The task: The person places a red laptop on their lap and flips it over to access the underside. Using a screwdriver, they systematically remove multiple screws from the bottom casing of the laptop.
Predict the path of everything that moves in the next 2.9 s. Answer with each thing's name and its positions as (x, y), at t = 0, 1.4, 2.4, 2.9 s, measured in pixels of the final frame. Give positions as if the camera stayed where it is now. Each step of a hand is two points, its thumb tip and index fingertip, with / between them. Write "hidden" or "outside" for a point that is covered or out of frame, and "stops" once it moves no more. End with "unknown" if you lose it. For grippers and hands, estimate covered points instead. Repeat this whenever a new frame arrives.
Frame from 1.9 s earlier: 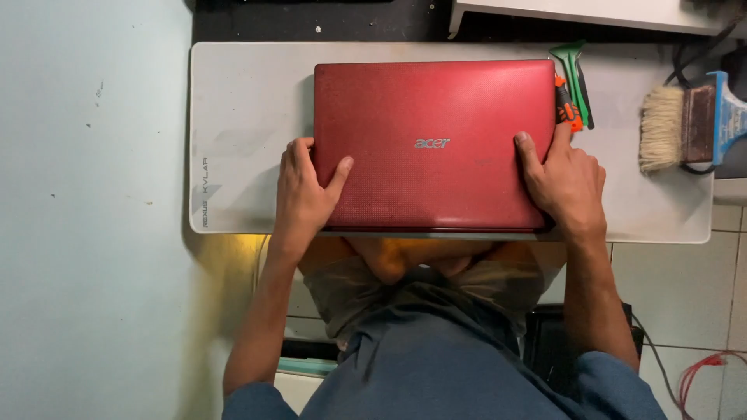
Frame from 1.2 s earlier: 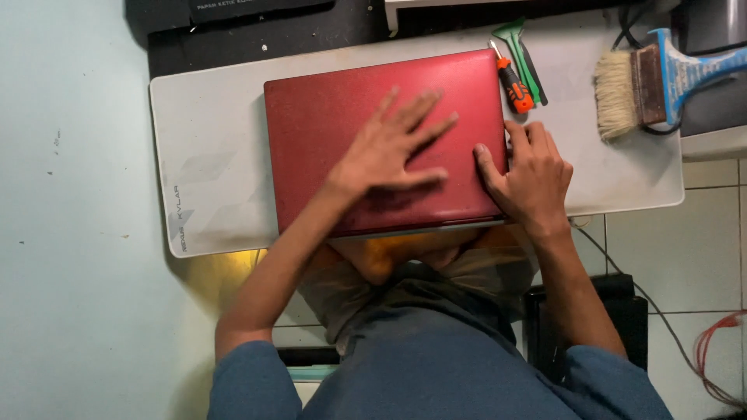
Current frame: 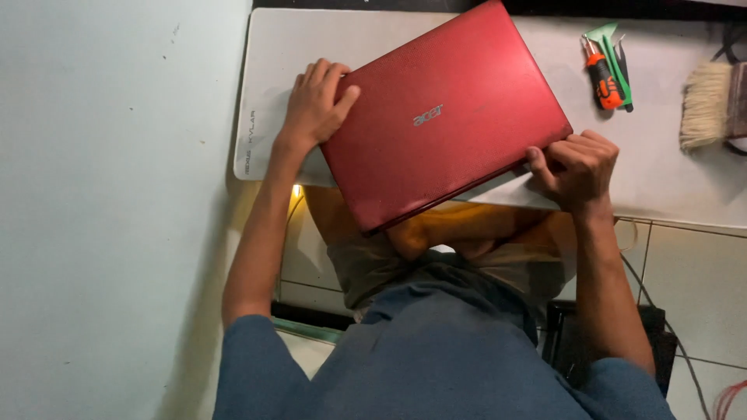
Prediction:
left hand: (356, 87)/(350, 77) (332, 120)/(310, 85) (368, 197)/(339, 147) (381, 195)/(337, 158)
right hand: (531, 142)/(562, 173) (494, 144)/(519, 107) (418, 203)/(416, 156) (425, 201)/(428, 148)

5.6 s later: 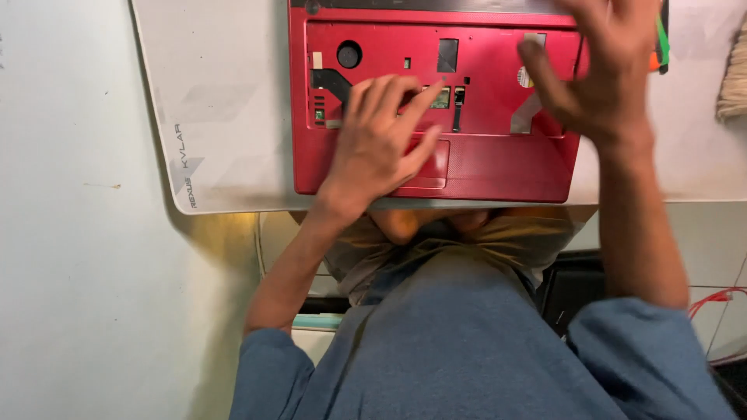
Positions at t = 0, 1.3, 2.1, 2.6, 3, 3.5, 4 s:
left hand: (438, 125)/(432, 87) (443, 127)/(439, 116) (438, 124)/(446, 87) (434, 129)/(446, 88) (437, 127)/(436, 104) (439, 129)/(442, 110) (411, 106)/(407, 86)
right hand: (521, 47)/(537, 19) (451, 73)/(470, 92) (480, 112)/(472, 89) (660, 50)/(669, 39) (655, 11)/(664, 38) (654, 11)/(664, 40) (657, 22)/(654, 20)

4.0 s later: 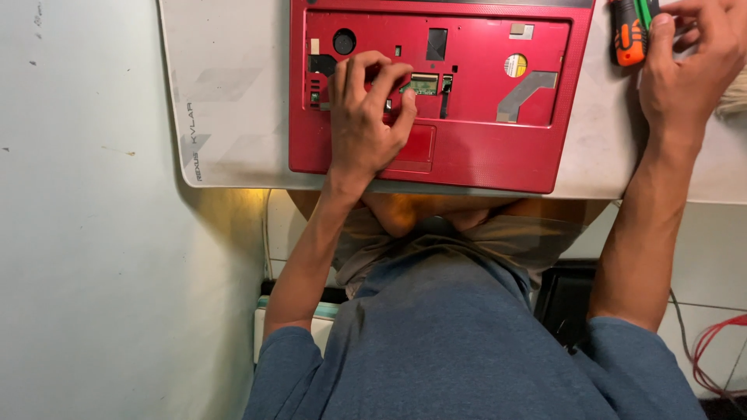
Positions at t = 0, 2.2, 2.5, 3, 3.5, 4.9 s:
red Acer laptop with black underside: (435, 89) (461, 49) (466, 36) (445, 47) (445, 53) outside
left hand: (410, 92)/(408, 72) (414, 151)/(376, 101) (376, 143)/(309, 103) (351, 144)/(333, 92) (355, 148)/(334, 98) outside
right hand: (668, 18)/(665, 16) outside (466, 144)/(485, 118) (466, 145)/(453, 126) (500, 167)/(519, 106) outside

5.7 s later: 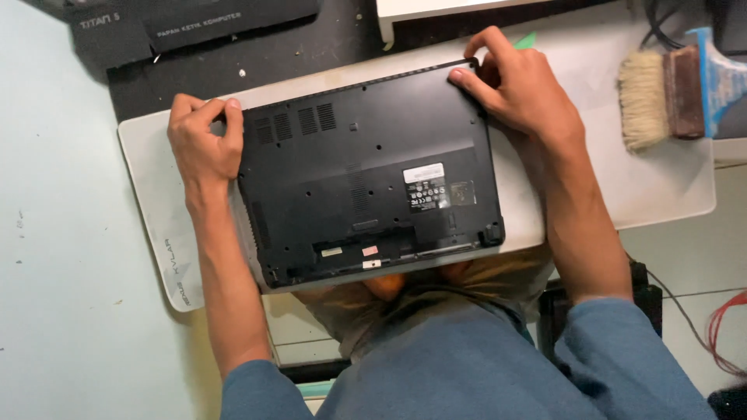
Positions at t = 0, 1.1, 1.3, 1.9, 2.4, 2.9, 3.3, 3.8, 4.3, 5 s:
red Acer laptop with black underside: (369, 175) (351, 147) (350, 137) (435, 108) (468, 89) stops
orange and black screwdriver: (539, 86) (539, 86) (508, 80) outside outside outside outside (229, 1) (253, 9) outside
left hand: (230, 100)/(234, 114) (218, 140)/(215, 118) (209, 131)/(210, 111) (335, 121)/(319, 88) (330, 12)/(345, 18) (341, 44)/(353, 34) (336, 51)/(345, 45) (334, 48)/(336, 48) (336, 43)/(338, 34) (330, 43)/(334, 38)
right hand: (455, 74)/(474, 55) (471, 46)/(504, 30) (460, 45)/(483, 46) outside outside outside (334, 15)/outside (340, 15)/(375, 2) outside outside

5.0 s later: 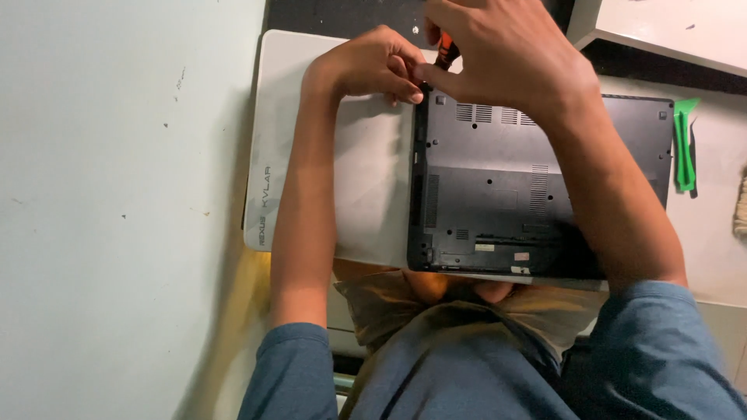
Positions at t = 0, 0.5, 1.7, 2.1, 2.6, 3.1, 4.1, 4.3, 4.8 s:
orange and black screwdriver: (447, 50) (445, 52) (447, 51) (445, 47) (444, 48) (445, 48) (464, 1) outside outside
left hand: (419, 99)/(424, 95) (416, 88)/(425, 92) (422, 56)/(413, 61) (424, 64)/(416, 65) (401, 73)/(426, 78) (408, 77)/(429, 80) (434, 50)/(434, 46) (426, 32)/(423, 34) (379, 12)/(374, 5)
right hand: (422, 61)/(445, 43) (434, 51)/(446, 47) (440, 50)/(443, 39) (425, 46)/(448, 38) (428, 59)/(445, 33) (437, 59)/(444, 39) outside outside outside

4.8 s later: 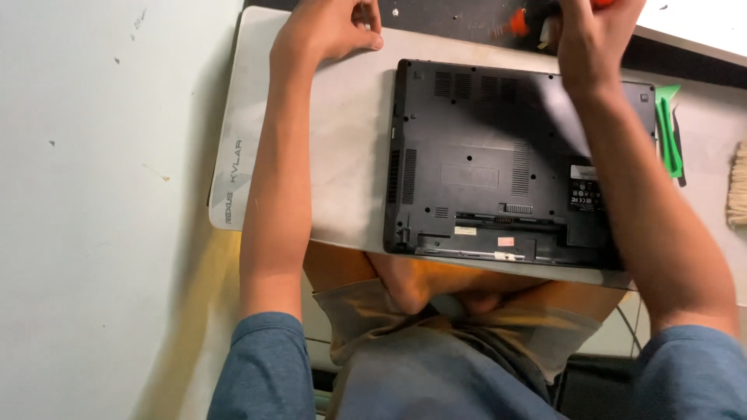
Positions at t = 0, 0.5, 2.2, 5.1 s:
red Acer laptop with black underside: (519, 166) (519, 166) (519, 166) (495, 154)
orange and black screwdriver: (549, 14) (510, 35) (581, 53) hidden
left hand: (378, 44)/(374, 39) (425, 49)/(428, 55) (431, 58)/(440, 78) (602, 122)/(586, 87)
right hand: outside/(581, 14) (502, 20)/(510, 33) (584, 44)/(607, 54) unknown

